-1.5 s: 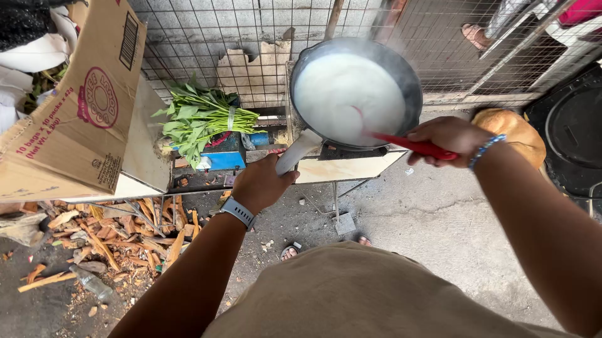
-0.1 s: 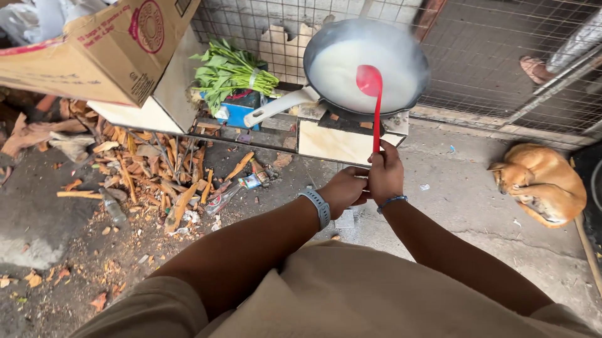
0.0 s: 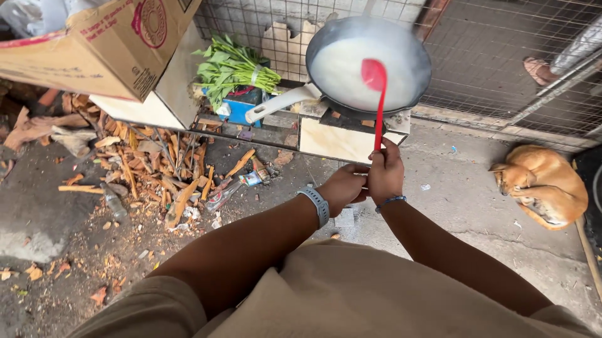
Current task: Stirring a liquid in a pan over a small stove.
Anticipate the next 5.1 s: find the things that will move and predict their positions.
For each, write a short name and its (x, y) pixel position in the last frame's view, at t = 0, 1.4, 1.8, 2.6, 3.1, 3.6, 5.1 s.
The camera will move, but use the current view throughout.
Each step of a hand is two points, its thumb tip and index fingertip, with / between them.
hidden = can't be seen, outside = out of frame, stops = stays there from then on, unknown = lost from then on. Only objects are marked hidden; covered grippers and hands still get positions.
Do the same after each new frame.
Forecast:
red plastic ladle: (381, 101) (356, 115) (354, 114) (358, 122) (363, 125) (383, 123) (407, 106)
dark pan with white handle: (368, 66) (368, 66) (368, 66) (368, 66) (368, 66) (368, 66) (340, 58)
left hand: (368, 179)/(371, 172) (338, 180)/(344, 166) (335, 180)/(342, 167) (337, 178)/(344, 171) (346, 177)/(355, 172) (363, 175)/(364, 163) (278, 117)/(275, 102)
right hand: (377, 154)/(381, 140) (351, 184)/(358, 157) (362, 165)/(392, 141) (380, 216)/(380, 231) (375, 173)/(366, 174) (367, 156)/(361, 157) (417, 123)/(422, 122)

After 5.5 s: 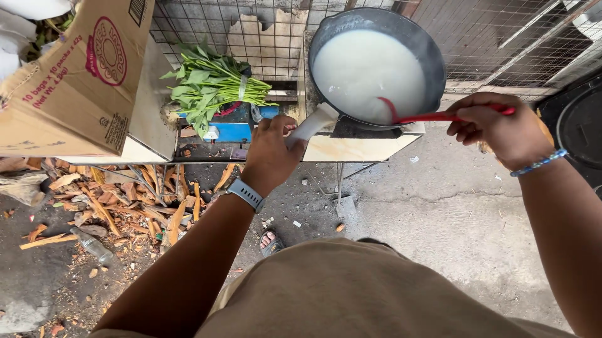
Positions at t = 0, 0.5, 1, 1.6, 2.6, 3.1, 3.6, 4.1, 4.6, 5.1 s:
red plastic ladle: (433, 117) (425, 94) (449, 66) (440, 68) (371, 74) (384, 94) (427, 89) (469, 61) (446, 76) (458, 87)
dark pan with white handle: (376, 69) (382, 67) (383, 69) (391, 71) stops
left hand: (301, 144)/(291, 123) (307, 148)/(293, 126) (309, 144)/(286, 143) (309, 137)/(288, 146) stops
right hand: (462, 112)/(449, 116) (477, 100)/(461, 98) (492, 90)/(485, 79) (456, 90)/(457, 76) (394, 75)/(387, 74) (433, 96)/(416, 95) (475, 105)/(461, 92) (510, 98)/(506, 79) (462, 124)/(466, 101) (476, 122)/(479, 107)

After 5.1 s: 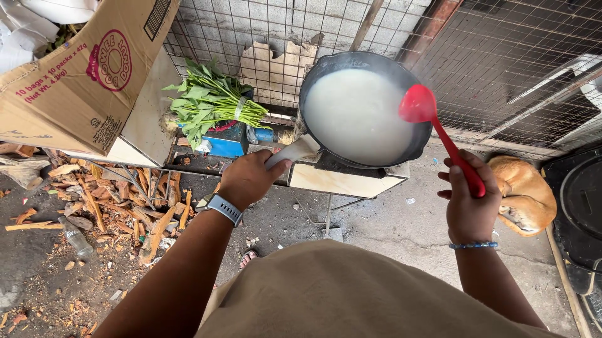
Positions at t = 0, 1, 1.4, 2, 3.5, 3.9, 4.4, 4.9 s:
red plastic ladle: (440, 131) (365, 89) (357, 111) (379, 111) (434, 124) (425, 139) (410, 142) (409, 143)
right hand: (454, 168)/(459, 153) (377, 83)/(382, 85) (382, 101)/(381, 104) (431, 109)/(419, 110) (449, 176)/(453, 160) (431, 188)/(432, 175) (416, 194)/(418, 178) (415, 193)/(418, 176)

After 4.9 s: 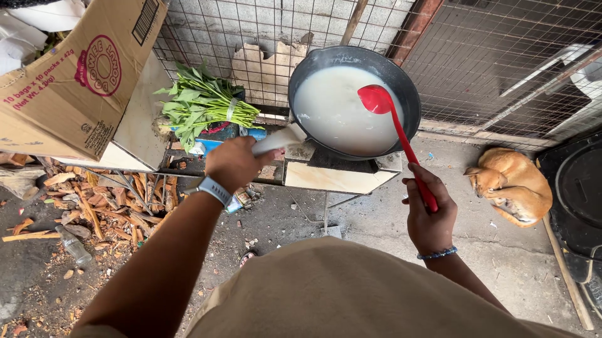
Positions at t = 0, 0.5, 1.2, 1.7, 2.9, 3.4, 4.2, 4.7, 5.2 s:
red plastic ladle: (401, 134) (396, 128) (402, 124) (403, 123) (384, 144) (386, 142) (347, 145) (371, 154) (361, 148)
left hand: (282, 154)/(256, 156) (279, 130)/(250, 130) (291, 121)/(257, 118) (291, 144)/(261, 145) (305, 180)/(284, 158) (313, 245)/(294, 230) (242, 245)/(227, 225) (263, 248)/(253, 225) (270, 269)/(256, 247)
right hand: (409, 183)/(411, 167) (409, 178)/(409, 162) (416, 173)/(417, 156) (416, 170)/(415, 159) (395, 191)/(391, 186) (376, 195)/(376, 187) (324, 199)/(335, 196) (355, 210)/(363, 213) (358, 200)/(359, 189)

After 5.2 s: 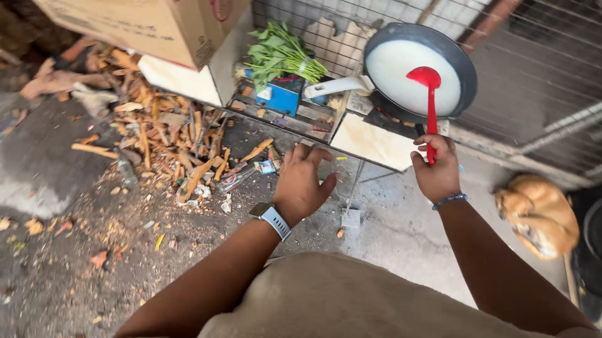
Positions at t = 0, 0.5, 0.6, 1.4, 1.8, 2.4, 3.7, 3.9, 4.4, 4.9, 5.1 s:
red plastic ladle: (431, 106) (464, 121) (471, 125) (401, 130) hidden hidden hidden hidden (358, 146) stops
split piece of firewood: (197, 177) (197, 177) (197, 177) (197, 177) (197, 177) (197, 177) (181, 162) (180, 161) (302, 219) (344, 164) (351, 172)
left hand: (335, 178)/(327, 157) (353, 209)/(339, 191) (362, 215)/(348, 196) (295, 257)/(277, 242) (174, 251)/(155, 237) (118, 216)/(95, 207) (139, 202)/(127, 194) (143, 197)/(133, 188) (156, 195)/(152, 175) (217, 203)/(215, 179) (247, 204)/(243, 180)
right hand: (414, 154)/(418, 143) (440, 142)/(439, 134) (443, 145)/(442, 137) (393, 139)/(400, 121) (333, 169)/(348, 160) (189, 189)/(189, 185) (194, 163)/(197, 163) (197, 168)/(198, 169) (317, 230)/(313, 232) (363, 187)/(360, 183) (360, 189)/(359, 185)

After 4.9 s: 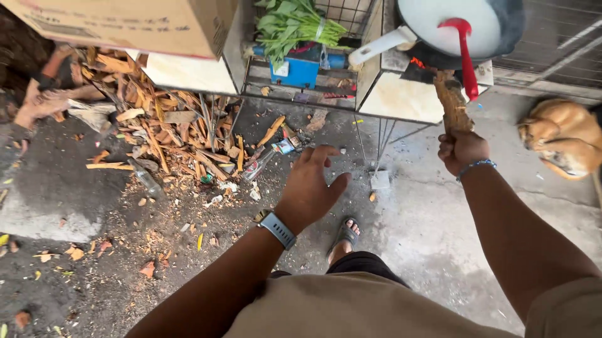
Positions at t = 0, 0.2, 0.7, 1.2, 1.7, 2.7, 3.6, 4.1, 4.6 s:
split piece of firewood: (453, 108) (465, 114) (476, 118) (458, 115) (480, 108) (474, 106) (474, 96) stops
left hand: (348, 178)/(337, 151) (384, 172)/(372, 145) (437, 162)/(421, 137) (431, 139)/(417, 114) (414, 124)/(399, 99) (408, 127)/(394, 104) (415, 123)/(407, 98) (430, 157)/(438, 131) (391, 226)/(404, 203)
right hand: (457, 132)/(451, 129) (452, 135)/(449, 132) (447, 139)/(444, 136) (439, 131)/(437, 131) (465, 133)/(456, 128) (450, 122)/(450, 122) (475, 145)/(472, 144) (458, 174)/(461, 165) (412, 230)/(409, 222)

